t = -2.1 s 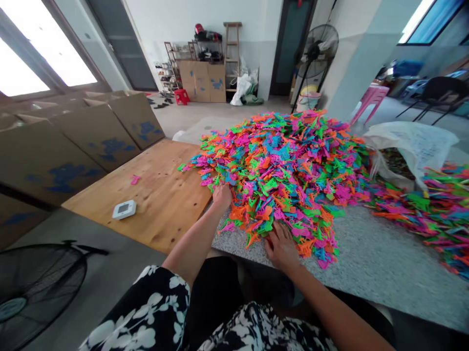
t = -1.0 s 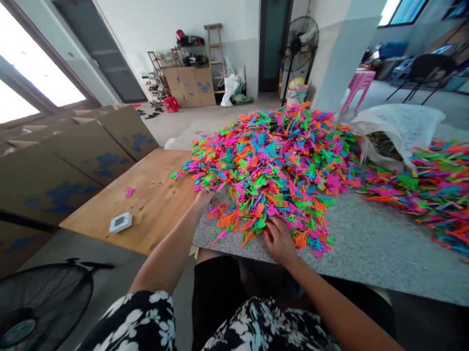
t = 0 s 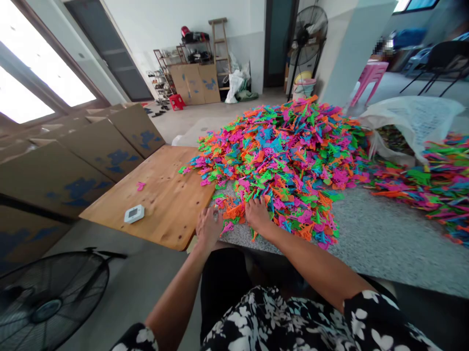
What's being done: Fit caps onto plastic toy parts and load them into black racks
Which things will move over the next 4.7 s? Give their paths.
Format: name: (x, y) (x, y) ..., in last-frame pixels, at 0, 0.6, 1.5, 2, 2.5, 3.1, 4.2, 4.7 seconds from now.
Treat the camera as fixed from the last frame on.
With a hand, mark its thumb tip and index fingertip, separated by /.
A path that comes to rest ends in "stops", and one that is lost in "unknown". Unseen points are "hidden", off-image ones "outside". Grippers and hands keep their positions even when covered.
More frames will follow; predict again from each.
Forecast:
pink plastic toy part: hidden hidden (259, 214) (260, 217) (319, 191) hidden hidden hidden
right hand: (249, 209)/(246, 209) (257, 212)/(256, 207) (266, 216)/(259, 214) (266, 220)/(261, 217) (328, 195)/(324, 192) (223, 226)/(221, 227) (235, 211)/(236, 208) (245, 208)/(244, 207)

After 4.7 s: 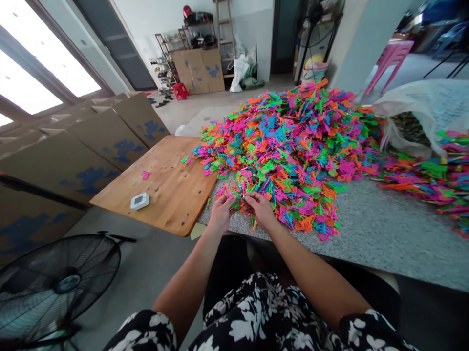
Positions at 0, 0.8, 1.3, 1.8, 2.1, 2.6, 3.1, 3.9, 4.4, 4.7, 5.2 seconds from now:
green plastic toy part: (236, 199) (247, 204) (376, 169) hidden hidden hidden hidden hidden hidden hidden hidden
orange plastic toy part: hidden hidden hidden hidden (224, 191) (189, 202) (197, 212) (189, 212) (188, 212) (194, 209) (199, 205)
left hand: (238, 196)/(236, 197) (251, 199)/(249, 203) unknown
right hand: (245, 197)/(245, 197) (255, 205)/(254, 207) (394, 177)/(381, 178) (284, 200)/(281, 202) (240, 214)/(238, 215) (206, 205)/(209, 204) (210, 210)/(208, 209) (203, 210)/(209, 204) (207, 208)/(208, 203) (205, 208)/(204, 208) (212, 207)/(210, 208)

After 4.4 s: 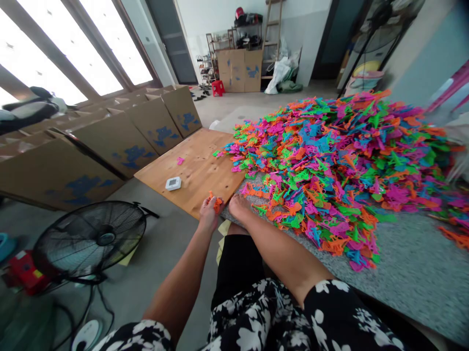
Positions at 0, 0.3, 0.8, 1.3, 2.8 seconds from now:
orange plastic toy part: (215, 202) (222, 200) (229, 197) (231, 195) hidden
left hand: (217, 195)/(214, 199) (224, 193)/(222, 196) (231, 192)/(228, 194) (233, 191)/(231, 192) unknown
right hand: (231, 202)/(233, 197) (232, 202)/(231, 201) (240, 202)/(237, 203) (244, 204)/(241, 200) (363, 233)/(360, 237)

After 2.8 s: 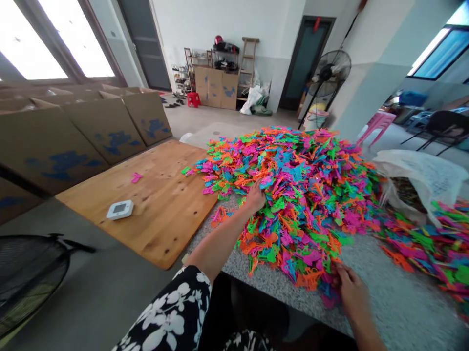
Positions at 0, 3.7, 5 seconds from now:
blue plastic toy part: hidden (204, 223) (270, 235)
right hand: (336, 264)/(333, 266) (231, 211)/(231, 209) (280, 240)/(278, 241)

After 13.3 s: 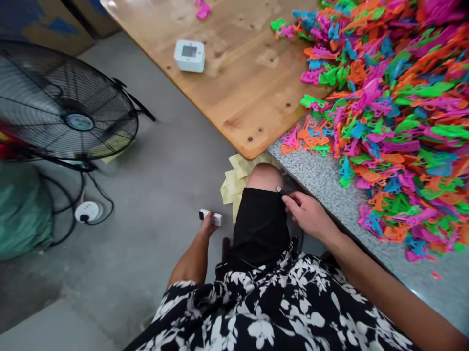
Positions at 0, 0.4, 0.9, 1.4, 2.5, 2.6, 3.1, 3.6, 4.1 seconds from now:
white power bank: (210, 217) (200, 205) (277, 216) (304, 240) (292, 245) (292, 241) (291, 260) (285, 261) (296, 254)
black charging cable: (284, 195) (264, 237) (411, 301) outside (413, 305) (422, 297) (454, 345) outside (378, 287)
left hand: (216, 210)/(213, 213) (187, 207)/(207, 201) (306, 258)/(290, 218) (314, 273)/(359, 257) (306, 305)/(336, 259) (305, 304)/(337, 252) outside/(341, 274) outside/(332, 277) (317, 330)/(342, 272)
right hand: (285, 198)/(284, 205) (274, 244)/(258, 236) (429, 316)/(379, 293) outside (433, 322)/(393, 302) (442, 320)/(395, 283) outside/(440, 343) outside (384, 299)/(362, 279)

